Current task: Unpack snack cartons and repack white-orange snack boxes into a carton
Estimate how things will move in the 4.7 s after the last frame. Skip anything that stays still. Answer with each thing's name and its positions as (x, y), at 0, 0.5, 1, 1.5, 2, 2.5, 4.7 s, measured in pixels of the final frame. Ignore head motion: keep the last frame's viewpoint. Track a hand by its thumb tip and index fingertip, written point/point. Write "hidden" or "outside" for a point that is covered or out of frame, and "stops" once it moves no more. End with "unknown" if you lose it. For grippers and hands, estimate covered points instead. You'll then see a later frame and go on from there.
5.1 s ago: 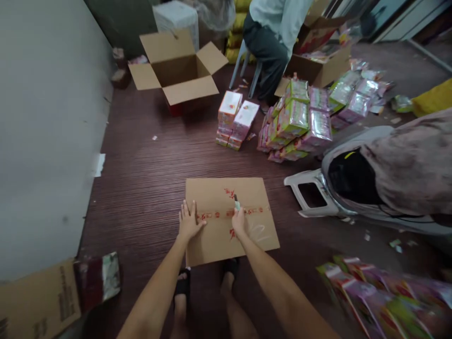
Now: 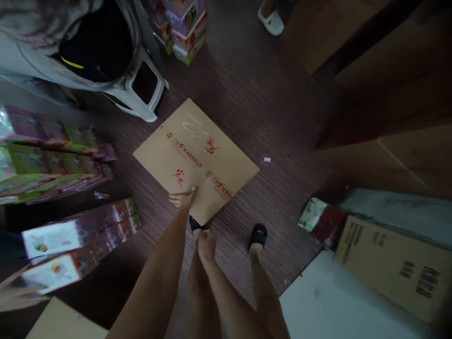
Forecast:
brown carton with red-printed tape: hidden (196, 157) (192, 154) (184, 162) (183, 170) (183, 181) (208, 191)
small pale green box cutter: hidden (216, 133) (215, 136) (216, 138) (226, 134) (239, 178) (231, 137)
stack of white-orange snack boxes: hidden hidden hidden (177, 165) (179, 172) (176, 182) (195, 188)
right hand: (212, 225)/(205, 228) (215, 138)/(216, 135) (215, 138)/(216, 135) (217, 137)/(218, 135) (226, 138)/(230, 135) (237, 177)/(240, 180) (228, 140)/(237, 142)

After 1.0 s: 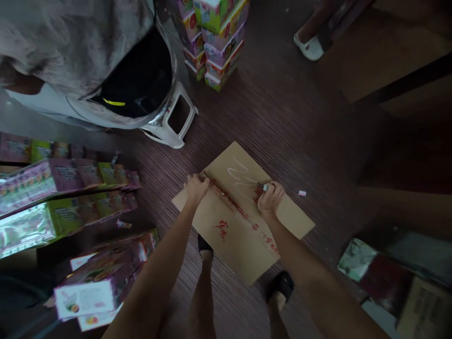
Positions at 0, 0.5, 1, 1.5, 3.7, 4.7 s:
brown carton with red-printed tape: (242, 212) (237, 224) (231, 228) (226, 235) (250, 242) (289, 257)
small pale green box cutter: (265, 187) (265, 189) (276, 184) (294, 240) (278, 184) (315, 200)
stack of white-orange snack boxes: hidden (228, 227) (227, 230) (218, 235) (235, 237) (272, 252)
left hand: (205, 178)/(201, 179) (196, 246)/(191, 233) (211, 261)/(179, 281) (201, 246)/(184, 242) (271, 299)/(263, 297) (318, 327)/(321, 319)
right hand: (266, 191)/(265, 185) (268, 189)/(266, 185) (278, 190)/(280, 185) (294, 241)/(294, 239) (276, 189)/(282, 187) (316, 203)/(317, 200)

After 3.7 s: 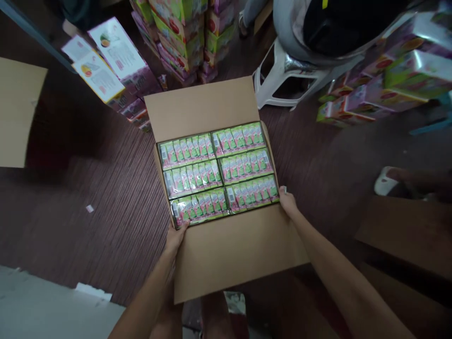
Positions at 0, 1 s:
brown carton with red-printed tape: (220, 188) (228, 223)
small pale green box cutter: (282, 190) (288, 223)
stack of white-orange snack boxes: (218, 174) (224, 208)
left hand: (188, 221)/(180, 218) (186, 269)/(190, 271)
right hand: (280, 189)/(278, 197) (289, 223)/(288, 226)

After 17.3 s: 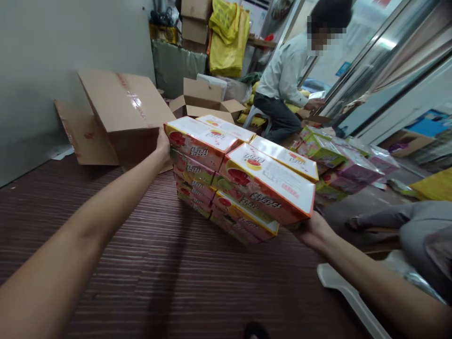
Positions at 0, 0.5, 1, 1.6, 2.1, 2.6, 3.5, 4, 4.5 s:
stack of white-orange snack boxes: (230, 179) (241, 174) (234, 180) stops
left hand: (162, 125)/(179, 131) (190, 120)/(174, 113) (237, 121)/(223, 115) (234, 129)/(226, 112) (233, 131)/(223, 119) (233, 132)/(223, 119) (232, 133)/(224, 119) (232, 133)/(223, 120) (241, 131)/(230, 118)

